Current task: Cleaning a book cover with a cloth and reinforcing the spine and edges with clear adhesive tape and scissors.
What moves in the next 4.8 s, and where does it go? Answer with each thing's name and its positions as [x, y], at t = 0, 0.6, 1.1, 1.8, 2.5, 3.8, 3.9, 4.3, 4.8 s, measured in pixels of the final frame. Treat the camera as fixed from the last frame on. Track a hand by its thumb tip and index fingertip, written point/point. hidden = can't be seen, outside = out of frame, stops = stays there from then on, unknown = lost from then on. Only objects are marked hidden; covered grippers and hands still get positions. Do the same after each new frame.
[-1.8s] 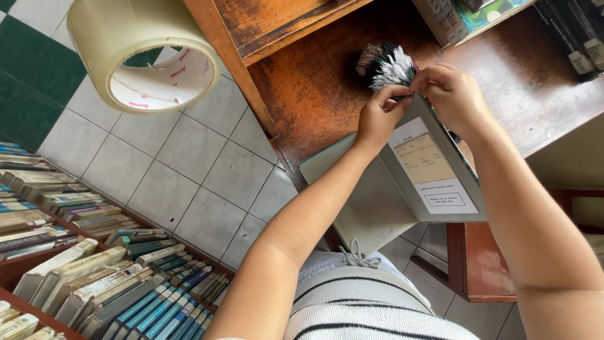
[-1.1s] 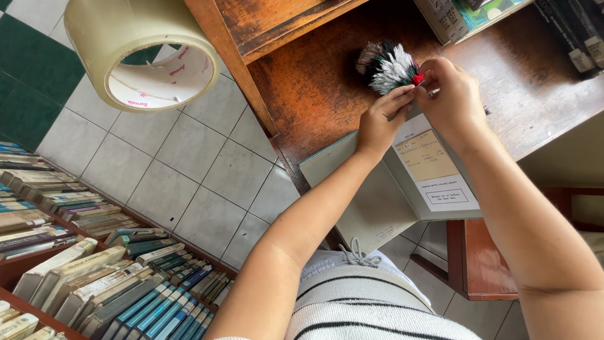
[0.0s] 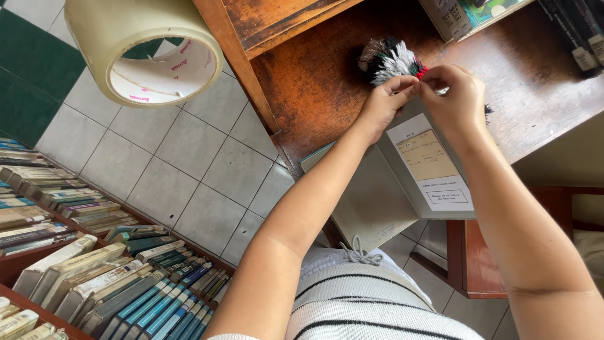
left hand: [420, 85]/[420, 82] [425, 84]/[426, 77] [426, 79]/[427, 73] [421, 83]/[415, 90] [412, 83]/[406, 85] [414, 86]/[411, 80] [414, 85]/[413, 76] [418, 91]/[421, 81] [408, 92]/[413, 86]
right hand: [422, 87]/[422, 81] [433, 77]/[437, 71] [427, 97]/[427, 90] [421, 102]/[421, 99] [418, 104]/[420, 104] [422, 114]/[425, 112] [421, 115]/[425, 114] [418, 106]/[426, 98] [409, 104]/[413, 102]

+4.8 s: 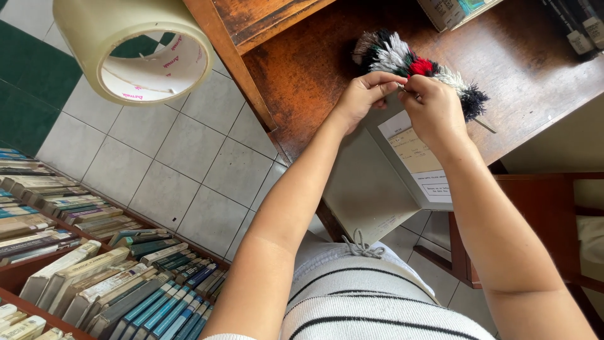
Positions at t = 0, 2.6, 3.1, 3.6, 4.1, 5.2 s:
blue hardcover book: [389, 168] [355, 182] [354, 183] [352, 185] [355, 182] [355, 180]
blue-handled scissors: hidden outside [375, 109] [356, 106] [342, 115] [343, 100]
left hand: [402, 84]/[406, 77] [302, 140]/[301, 141] [305, 149]/[295, 137] [304, 151]/[300, 149] [302, 153]/[289, 163] [305, 150]/[296, 153]
right hand: [403, 95]/[407, 94] outside/[424, 0] [404, 118]/[390, 109] [390, 113]/[367, 105] [371, 116]/[357, 124] [367, 107]/[359, 114]

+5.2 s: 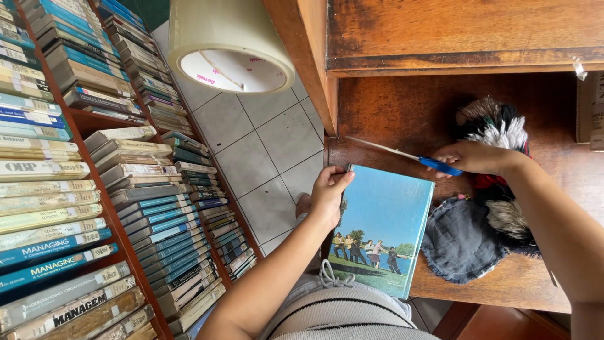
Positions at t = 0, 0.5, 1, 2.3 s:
blue hardcover book: [379, 230] [376, 230] [375, 228] [352, 224]
blue-handled scissors: [415, 159] outside hidden [579, 7]
left hand: [352, 174]/[342, 170] [349, 168]/[350, 162] [348, 171]/[344, 158] [296, 255]/[285, 205]
right hand: [438, 172]/[427, 173] [568, 226]/[559, 202] unknown

